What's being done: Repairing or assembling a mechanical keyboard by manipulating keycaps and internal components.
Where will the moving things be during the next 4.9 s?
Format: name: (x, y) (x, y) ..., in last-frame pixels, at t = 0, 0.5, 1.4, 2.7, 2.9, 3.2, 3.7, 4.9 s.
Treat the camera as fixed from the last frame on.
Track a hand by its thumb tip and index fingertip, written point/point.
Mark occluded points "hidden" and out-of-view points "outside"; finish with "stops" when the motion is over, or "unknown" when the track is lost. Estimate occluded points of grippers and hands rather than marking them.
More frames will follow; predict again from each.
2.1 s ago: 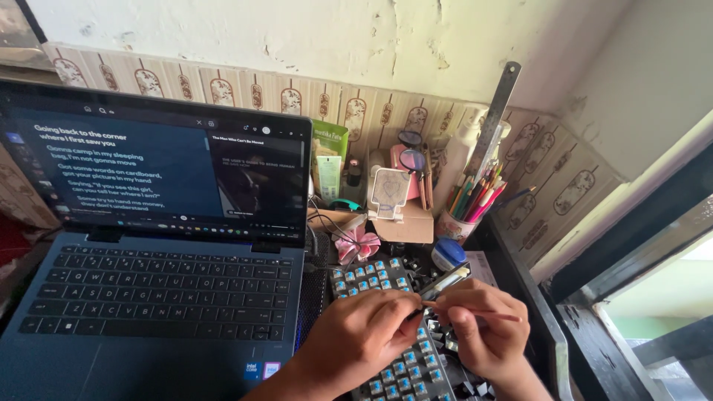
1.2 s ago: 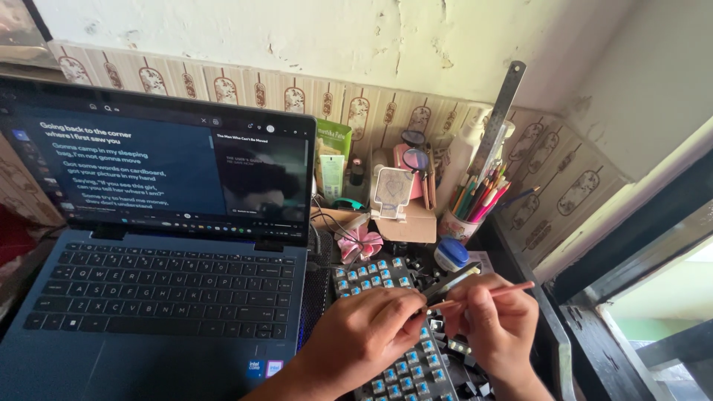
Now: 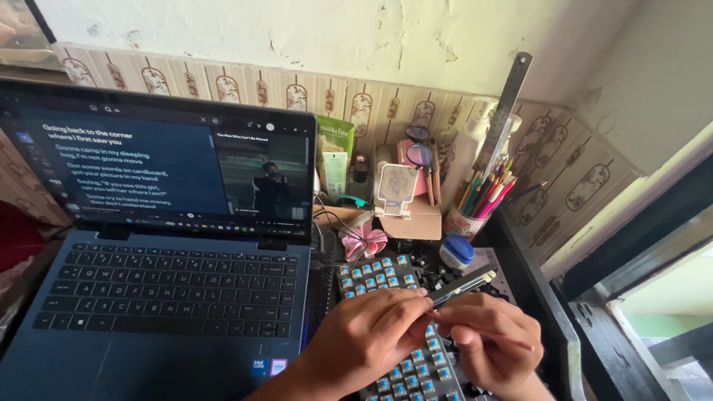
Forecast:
thin pink brush: (481, 331) (476, 325) (474, 304) (479, 279) (475, 283) (472, 280) hidden (461, 253)
long black spacebar keycap: (443, 295) (445, 298) (420, 307) (391, 296) hidden hidden hidden (368, 286)
left hand: (423, 326)/(427, 300) (423, 321)/(424, 299) (426, 316)/(425, 294) (403, 305)/(408, 291) (438, 322)/(433, 281) (429, 309)/(427, 298) (454, 323)/(439, 315) (369, 224)/(396, 224)
right hand: (460, 320)/(453, 309) (454, 316)/(447, 305) (467, 312)/(468, 295) (492, 273)/(484, 275) (482, 276)/(476, 281) (481, 273)/(474, 280) (434, 256)/(433, 256) (461, 245)/(450, 244)

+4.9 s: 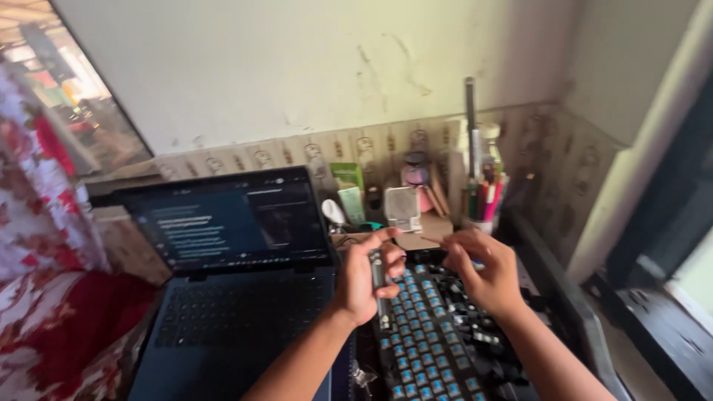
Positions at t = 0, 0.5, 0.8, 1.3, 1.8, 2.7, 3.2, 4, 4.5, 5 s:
thin pink brush: (457, 251) (442, 291) (436, 293) (427, 318) (443, 308) (424, 330) (435, 310) (439, 313) (438, 311) (425, 324)
long black spacebar keycap: (380, 287) (394, 299) (394, 302) (393, 298) hidden hidden (394, 308) (397, 300) (396, 307) (395, 312)
left hand: (373, 238)/(396, 235) (395, 255)/(413, 256) (396, 258)/(422, 258) (393, 260)/(418, 257) (409, 271)/(427, 264) (406, 271)/(427, 268) (400, 270)/(415, 265) (401, 272)/(403, 276) (400, 272)/(404, 280) (399, 273)/(403, 283)
right hand: (454, 244)/(447, 245) (436, 288)/(433, 281) (433, 293)/(427, 284) (426, 318)/(423, 315) (437, 301)/(435, 297) (415, 329)/(414, 325) (418, 317)/(425, 316) (422, 311)/(425, 314) (422, 313)/(426, 313) (412, 332)/(415, 326)

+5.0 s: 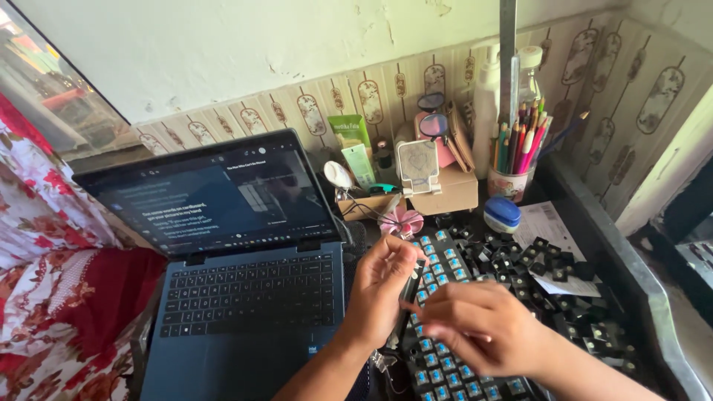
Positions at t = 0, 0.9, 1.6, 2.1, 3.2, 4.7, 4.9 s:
thin pink brush: (443, 321) (464, 291) (468, 294) (455, 307) (513, 211) (672, 307) (672, 316)
long black spacebar keycap: (407, 301) (403, 308) (402, 301) (403, 297) (487, 238) (549, 240) (549, 240)
left hand: (409, 253)/(415, 264) (409, 251)/(420, 254) (407, 264)/(434, 244) (408, 259)/(428, 237) (460, 284)/(449, 254) (479, 340)/(490, 310) (479, 340)/(489, 311)
right hand: (428, 331)/(431, 324) (448, 295)/(453, 297) (453, 298)/(453, 298) (445, 318)/(449, 321) (494, 252)/(501, 231) (668, 346)/(655, 334) (636, 350)/(649, 335)

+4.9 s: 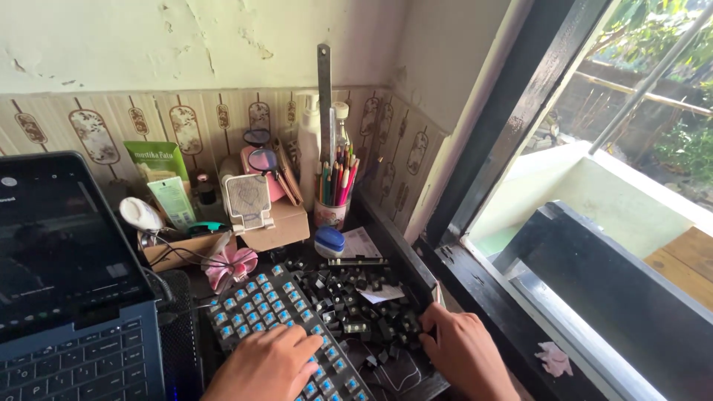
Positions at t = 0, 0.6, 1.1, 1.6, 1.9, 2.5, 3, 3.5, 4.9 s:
thin pink brush: (436, 306) (453, 280) (317, 267) (306, 248) (312, 294) (283, 318) (279, 319) (292, 318) (303, 297)
small black keycap: hidden (417, 292) (264, 285) (235, 290) (232, 284) (246, 284) (242, 284) (245, 286) (252, 287)
left hand: (311, 376)/(317, 343) (320, 361)/(320, 335) (247, 296)/(263, 265) (207, 286)/(248, 269) (200, 282)/(243, 265) (220, 287)/(250, 269) (220, 291)/(248, 270) (222, 292)/(252, 275) (226, 290)/(257, 281)
right hand: (421, 339)/(426, 325) (419, 305)/(439, 307) (279, 291)/(304, 273) (294, 275)/(286, 267) (329, 304)/(304, 282) (284, 326)/(276, 307) (285, 322)/(276, 309) (289, 317)/(281, 304) (297, 307)/(287, 295)

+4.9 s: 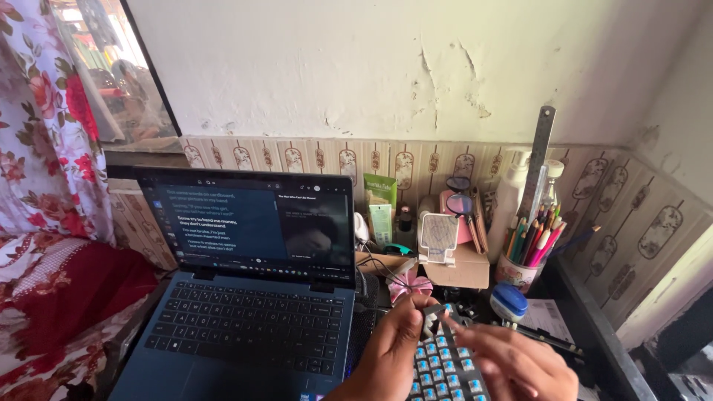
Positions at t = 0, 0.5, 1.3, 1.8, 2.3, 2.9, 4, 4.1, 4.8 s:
thin pink brush: (481, 349) (460, 354) (469, 353) (476, 357) (474, 358) (481, 354) (483, 366) (496, 350) (485, 362)
right hand: (473, 355)/(465, 339) (478, 354)/(469, 339) (469, 372)/(460, 347) (473, 369)/(467, 349) (480, 363)/(472, 352) (479, 358)/(473, 350) (475, 358)/(473, 352) (481, 347)/(478, 342) (480, 356)/(473, 354)

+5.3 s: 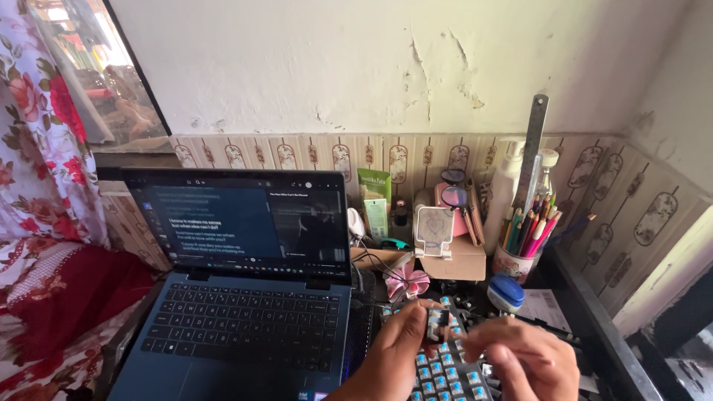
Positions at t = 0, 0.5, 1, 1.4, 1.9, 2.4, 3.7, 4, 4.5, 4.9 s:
thin pink brush: (496, 345) (475, 360) (487, 347) (497, 346) (480, 358) (493, 340) (473, 361) (474, 362) (494, 347) (514, 336)
small black keycap: (437, 324) (436, 328) (436, 327) (438, 327) (437, 327) (438, 329) (436, 326) (437, 329) (440, 335) (430, 343)
left hand: (416, 309)/(442, 315) (417, 311)/(445, 320) (414, 309)/(442, 319) (419, 310)/(446, 320) (417, 311)/(442, 319) (421, 311)/(447, 326) (414, 311)/(440, 316) (415, 312)/(442, 319) (421, 316)/(447, 323) (413, 336)/(430, 330)
right hand: (485, 348)/(473, 341) (479, 355)/(470, 355) (478, 344)/(469, 342) (480, 341)/(469, 338) (478, 350)/(467, 342) (486, 341)/(478, 342) (473, 362)/(467, 353) (474, 358)/(469, 350) (487, 345)/(482, 341) (509, 329)/(506, 338)

